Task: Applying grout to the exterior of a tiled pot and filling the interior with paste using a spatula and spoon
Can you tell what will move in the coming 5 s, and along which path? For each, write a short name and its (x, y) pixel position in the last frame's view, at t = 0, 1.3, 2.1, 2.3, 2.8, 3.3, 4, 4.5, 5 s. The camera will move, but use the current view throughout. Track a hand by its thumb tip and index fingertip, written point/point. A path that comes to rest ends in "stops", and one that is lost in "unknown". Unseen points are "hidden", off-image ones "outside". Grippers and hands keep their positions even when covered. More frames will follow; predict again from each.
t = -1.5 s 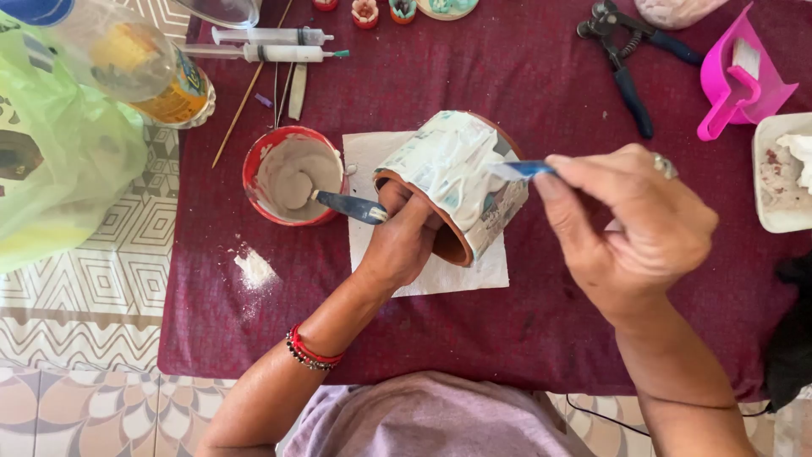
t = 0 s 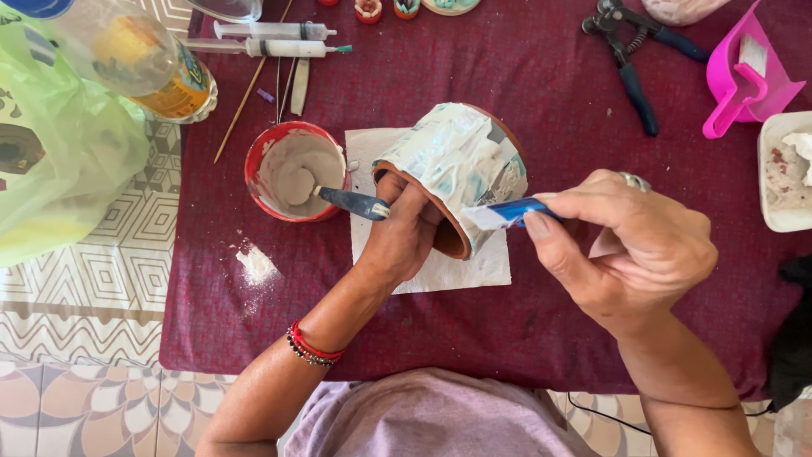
tiled terracotta pot: (450, 179) (455, 181) (455, 181) (457, 180) (467, 204) (472, 215) (468, 207) stops
blue plastic card spatula: (507, 213) (528, 189) (510, 196) (528, 165) (557, 158) (525, 177) (532, 191) (524, 238) (526, 213)
left hand: (438, 177)/(419, 203) (438, 190)/(425, 208) (446, 187)/(451, 199) (443, 191)/(442, 213) (452, 193)/(474, 180) (458, 205)/(482, 199) (442, 180)/(481, 167) (444, 184)/(470, 166) (443, 183)/(480, 168)
right hand: (529, 202)/(541, 198) (564, 170)/(578, 156) (523, 189)/(535, 178) (554, 147)/(567, 136) (576, 158)/(591, 162) (552, 182)/(546, 176) (567, 196)/(563, 190) (552, 261)/(549, 263) (546, 227)/(550, 234)

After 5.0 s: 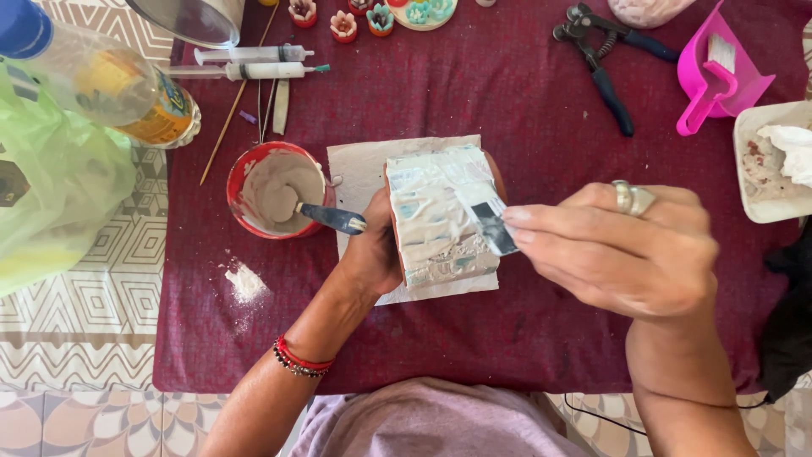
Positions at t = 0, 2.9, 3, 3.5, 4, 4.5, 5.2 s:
blue plastic card spatula: (491, 222) (479, 266) (479, 277) (477, 256) (472, 225) (453, 297) (451, 309)
right hand: (510, 235)/(515, 241) (496, 303)/(520, 316) (499, 311)/(524, 324) (503, 305)/(504, 300) (490, 244)/(497, 251) (482, 353)/(493, 342) (493, 364)/(492, 356)

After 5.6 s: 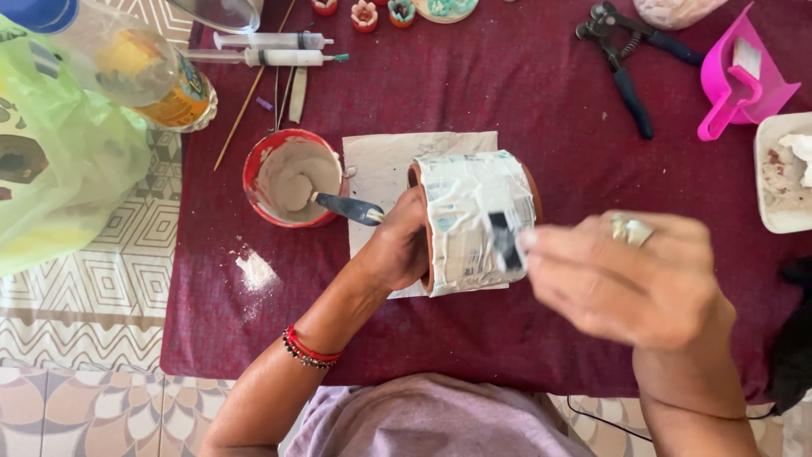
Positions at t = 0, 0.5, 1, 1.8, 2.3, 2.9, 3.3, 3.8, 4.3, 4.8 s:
tiled terracotta pot: (475, 222) (480, 235) (484, 249) (480, 244) (479, 242) (477, 242) (479, 249) stops
blue plastic card spatula: (504, 237) (528, 212) (535, 190) (544, 201) (565, 234) (558, 253) (543, 251) (563, 230) (558, 270) (543, 284)
left hand: (453, 207)/(480, 198) (471, 239)/(481, 247) (468, 265)/(470, 276) (468, 252)/(493, 224) (461, 250)/(484, 225) (466, 252)/(491, 212) (470, 284)/(487, 238) (463, 300)/(487, 231) (480, 291)/(499, 244) (482, 262)/(504, 225)
right hand: (523, 266)/(534, 273) (553, 242)/(563, 245) (550, 193)/(569, 191) (569, 221)/(577, 224) (601, 246)/(603, 254) (594, 277)/(600, 280) (566, 283)/(578, 278) (602, 263)/(610, 250) (598, 320)/(600, 297) (620, 301)/(581, 290)

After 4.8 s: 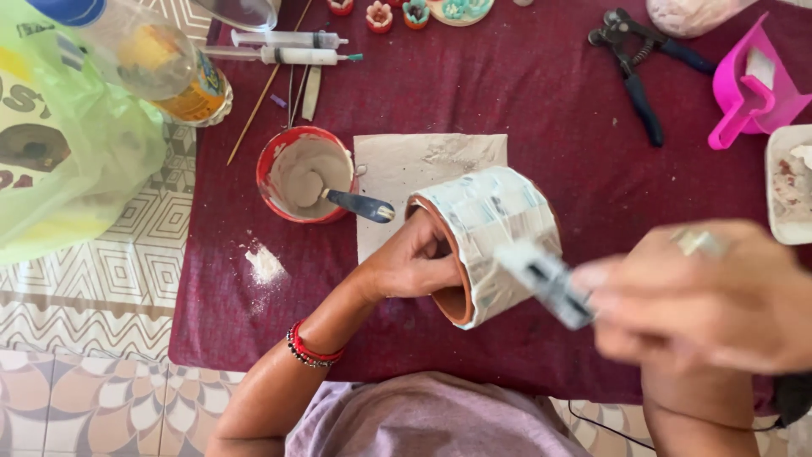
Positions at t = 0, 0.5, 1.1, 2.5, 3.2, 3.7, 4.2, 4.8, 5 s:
tiled terracotta pot: (483, 246) (450, 253) (469, 218) (475, 191) stops
blue plastic card spatula: (547, 282) (610, 191) (590, 157) (491, 118) (382, 143) hidden hidden hidden hidden
red cup of grout paste: (306, 174) (306, 174) (306, 174) (306, 174) (312, 185) (297, 72) (399, 100) (335, 77) (333, 77)
spoon with dark blue handle: (341, 199) (341, 199) (341, 199) (341, 199) (362, 212) (381, 109) (503, 90) (547, 77) (557, 84)
left hand: (486, 260)/(509, 224) (449, 264)/(468, 247) (488, 215)/(507, 202) (377, 221)/(221, 174) (350, 207)/(245, 164) (364, 112)/(201, 59) (427, 132)/(337, 70) (384, 112)/(258, 63) (385, 109)/(260, 61)
right hand: (623, 301)/(584, 288) (655, 202)/(690, 212) (624, 153)/(651, 156) (518, 100)/(515, 60) (389, 129)/(387, 118) (416, 170)/(395, 38) (563, 59)/(544, 62) (620, 45)/(595, 42) (634, 38)/(606, 35)

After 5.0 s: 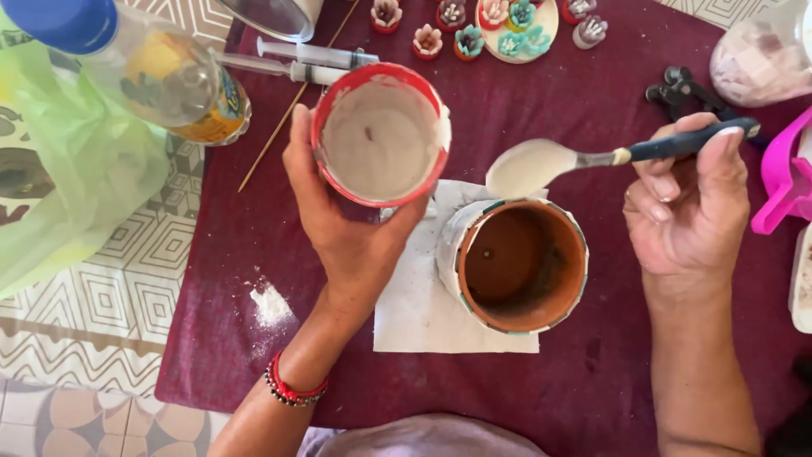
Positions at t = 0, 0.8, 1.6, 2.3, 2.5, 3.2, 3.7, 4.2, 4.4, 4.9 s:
red cup of grout paste: (379, 136) (398, 139) (394, 137) stops
spoon with dark blue handle: (618, 156) (609, 161) (620, 178) (619, 180) (618, 182) (614, 189) (613, 187) (630, 184) (638, 187) (650, 207)
left hand: (432, 174)/(297, 114) (440, 189)/(335, 116) (440, 189)/(331, 116) (441, 189)/(331, 118) (442, 189)/(330, 118) (442, 189)/(330, 119) (443, 188)/(332, 118) (445, 191)/(335, 120) stops
right hand: (727, 137)/(692, 124) (700, 134)/(661, 130) (724, 159)/(687, 158) (722, 153)/(700, 150) (722, 156)/(704, 153) (722, 165)/(700, 164) (717, 163)/(698, 162) (746, 159)/(724, 161) (758, 166)/(736, 165) (783, 202)/(760, 202)

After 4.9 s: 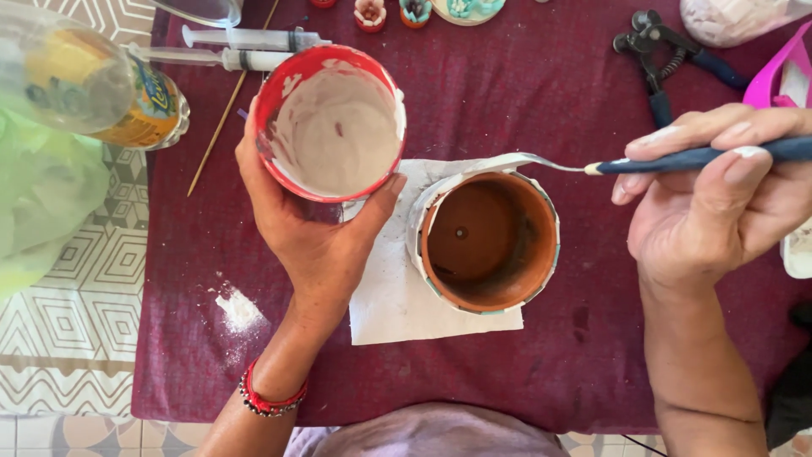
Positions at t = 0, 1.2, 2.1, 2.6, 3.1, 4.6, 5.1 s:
spoon with dark blue handle: (615, 168) (626, 191) (633, 189) (647, 191) (652, 198) (651, 203) (664, 212)
right hand: (750, 145)/(728, 148) (773, 204)/(720, 194) (773, 198)/(752, 187) (790, 200)/(769, 185) (802, 215)/(759, 199) (799, 229)/(715, 224) outside/(772, 217)

